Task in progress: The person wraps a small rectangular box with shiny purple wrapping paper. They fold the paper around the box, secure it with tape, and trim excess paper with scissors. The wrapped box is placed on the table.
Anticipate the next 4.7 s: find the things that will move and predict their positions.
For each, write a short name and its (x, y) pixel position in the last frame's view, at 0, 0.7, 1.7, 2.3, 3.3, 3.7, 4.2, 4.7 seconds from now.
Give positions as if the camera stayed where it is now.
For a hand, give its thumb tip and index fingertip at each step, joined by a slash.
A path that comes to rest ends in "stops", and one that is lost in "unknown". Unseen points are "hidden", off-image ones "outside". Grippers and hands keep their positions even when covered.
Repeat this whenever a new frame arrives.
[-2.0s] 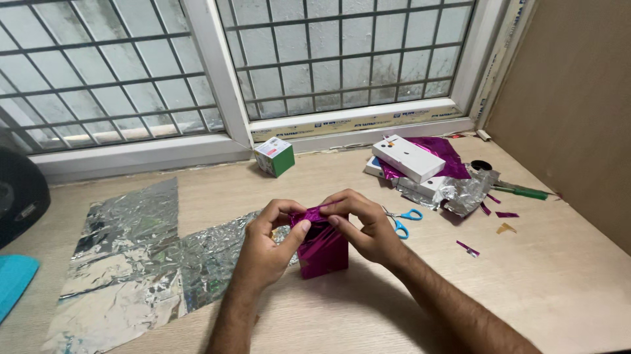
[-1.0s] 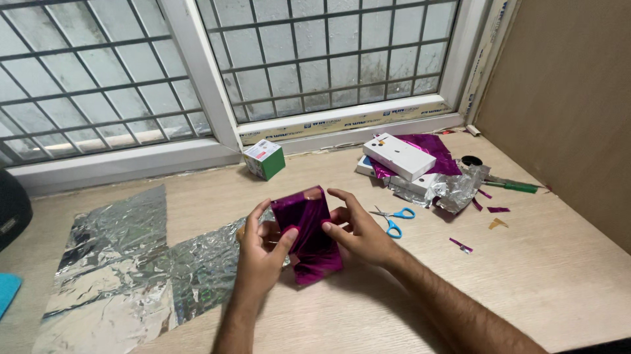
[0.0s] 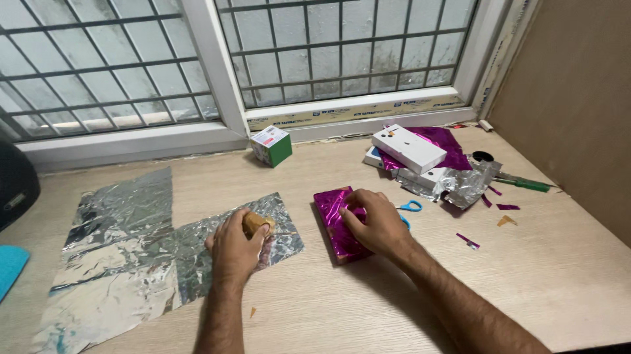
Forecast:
brown tape roll: (258, 224) (309, 220) (238, 171) stops
small blue-handled scissors: (406, 210) (406, 210) (406, 210) (406, 210) (404, 210) (398, 213) (390, 214) (368, 191)
piece of brown tape: hidden hidden (318, 222) (324, 231) (320, 214) (320, 195) (327, 204) (329, 196)
left hand: (268, 230)/(248, 211) (314, 234)/(307, 205) (302, 218)/(294, 204) (321, 232)/(322, 238) (313, 219)/(315, 224) (317, 197)/(318, 200) (323, 206)/(323, 212) (323, 200)/(323, 203)
right hand: (342, 211)/(348, 205) (330, 224)/(331, 231) (335, 217)/(334, 223) (332, 228)/(333, 237) (409, 218)/(417, 204) (412, 218)/(409, 208) (400, 220)/(410, 215) (370, 205)/(369, 208)

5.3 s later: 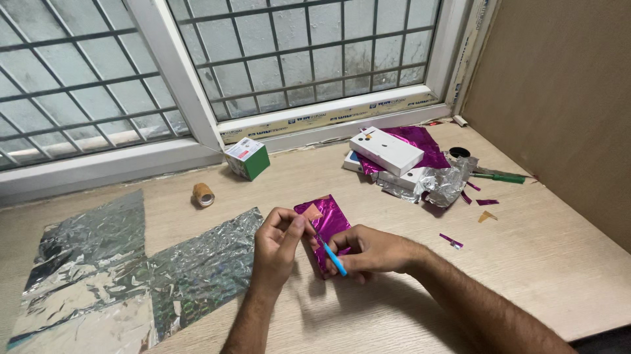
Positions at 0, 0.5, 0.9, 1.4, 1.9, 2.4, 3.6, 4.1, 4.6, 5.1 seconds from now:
small blue-handled scissors: (330, 255) (328, 249) (330, 246) (330, 260) (359, 211) (377, 211) (369, 223) stops
piece of brown tape: (311, 212) (311, 218) (300, 228) (296, 225) (293, 222) hidden hidden hidden hidden hidden
left hand: (301, 219)/(304, 223) (304, 225)/(309, 233) (296, 224)/(300, 227) (282, 224)/(314, 232) (269, 209)/(297, 217) (281, 214)/(310, 221) (331, 248)/(314, 223) (338, 242)/(312, 227) (335, 251)/(314, 224) (323, 234)/(295, 219)
right hand: (334, 266)/(332, 268) (334, 262)/(338, 271) (337, 260)/(341, 268) (342, 271)/(346, 279) (365, 221)/(368, 224) (378, 226)/(390, 214) (327, 252)/(329, 245) (358, 202)/(356, 213) (329, 251)/(331, 244) (365, 198)/(362, 199)

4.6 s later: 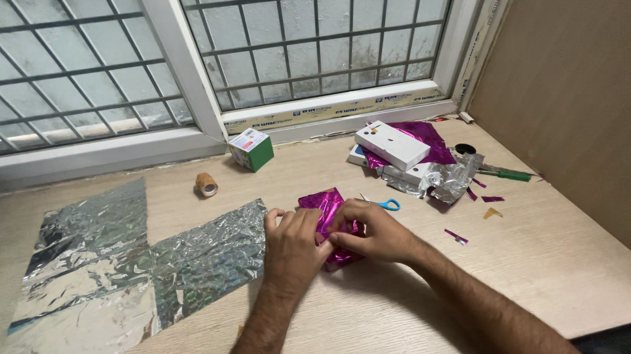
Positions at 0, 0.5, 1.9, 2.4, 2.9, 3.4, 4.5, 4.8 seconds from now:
left hand: (340, 241)/(320, 213) (329, 224)/(300, 208) (310, 214)/(303, 213) (323, 223)/(320, 196) (334, 226)/(331, 199) (326, 224)/(322, 195) (316, 220)/(316, 197) (317, 219)/(317, 197)
right hand: (334, 240)/(336, 234) (370, 189)/(368, 190) (380, 190)/(389, 182) (339, 224)/(329, 211) (342, 218)/(338, 223) (344, 227)/(343, 234) (380, 201)/(387, 197) (388, 194)/(394, 184)

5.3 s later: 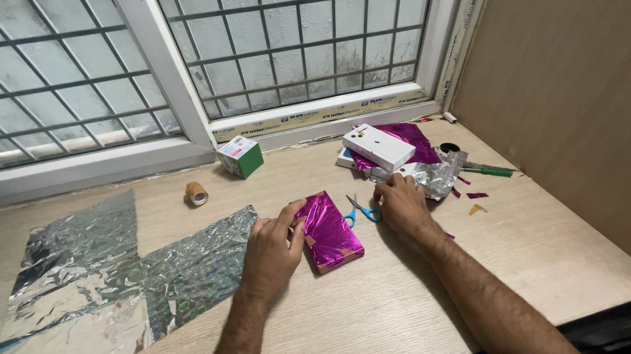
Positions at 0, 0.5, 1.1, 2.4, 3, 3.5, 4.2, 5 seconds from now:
box wrapped in shiny purple paper: (327, 232) (327, 232) (327, 232) (303, 254) (304, 252) (314, 226) (320, 226) (317, 240)
piece of brown tape: hidden hidden (331, 215) (330, 227) (346, 197) (349, 200) (356, 205) hidden
left hand: (304, 225)/(303, 203) (306, 227)/(303, 202) (330, 238)/(317, 207) (289, 227)/(273, 212) (292, 225)/(262, 200) (315, 227)/(299, 195) (313, 222)/(309, 212) (303, 226)/(300, 213)
right hand: (374, 205)/(376, 199) (380, 181)/(376, 170) (338, 210)/(333, 218) (335, 223)/(332, 227) (355, 193)/(350, 196) (334, 233)/(334, 228) (367, 208)/(361, 204) (373, 278)/(373, 273)

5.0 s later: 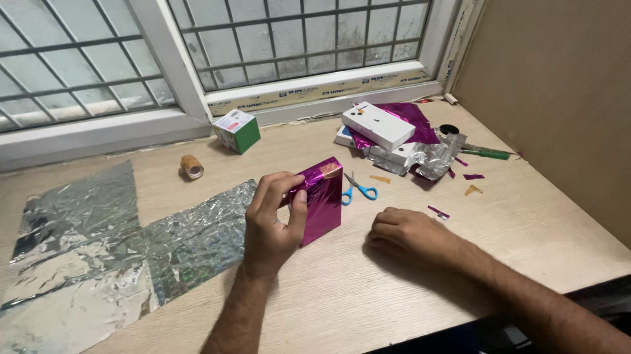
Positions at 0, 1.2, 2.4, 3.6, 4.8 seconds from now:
piece of brown tape: hidden (347, 177) (316, 190) (311, 183) (307, 185)
left hand: (302, 194)/(299, 180) (309, 195)/(301, 178) (313, 201)/(308, 194) (312, 201)/(302, 179) (319, 202)/(304, 178)
right hand: (369, 248)/(369, 244) (357, 180)/(351, 193) (326, 195)/(321, 199) (321, 185)/(321, 173) (320, 193)/(314, 183)

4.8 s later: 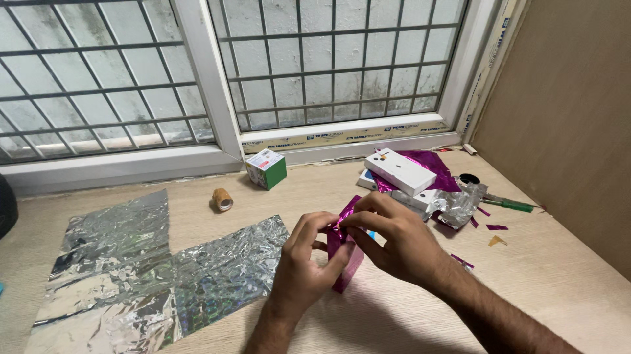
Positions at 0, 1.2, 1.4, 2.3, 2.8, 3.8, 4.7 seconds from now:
left hand: (349, 244)/(336, 220) (342, 240)/(337, 223) (340, 240)/(337, 223) (338, 238)/(333, 226) (339, 239)/(334, 226) (317, 227)/(313, 214) (317, 226)/(318, 215)
right hand: (351, 235)/(346, 225) (351, 238)/(343, 224) (352, 239)/(345, 226) (354, 238)/(352, 223) (347, 235)/(340, 225) (363, 217)/(358, 195) (333, 259)/(330, 212)

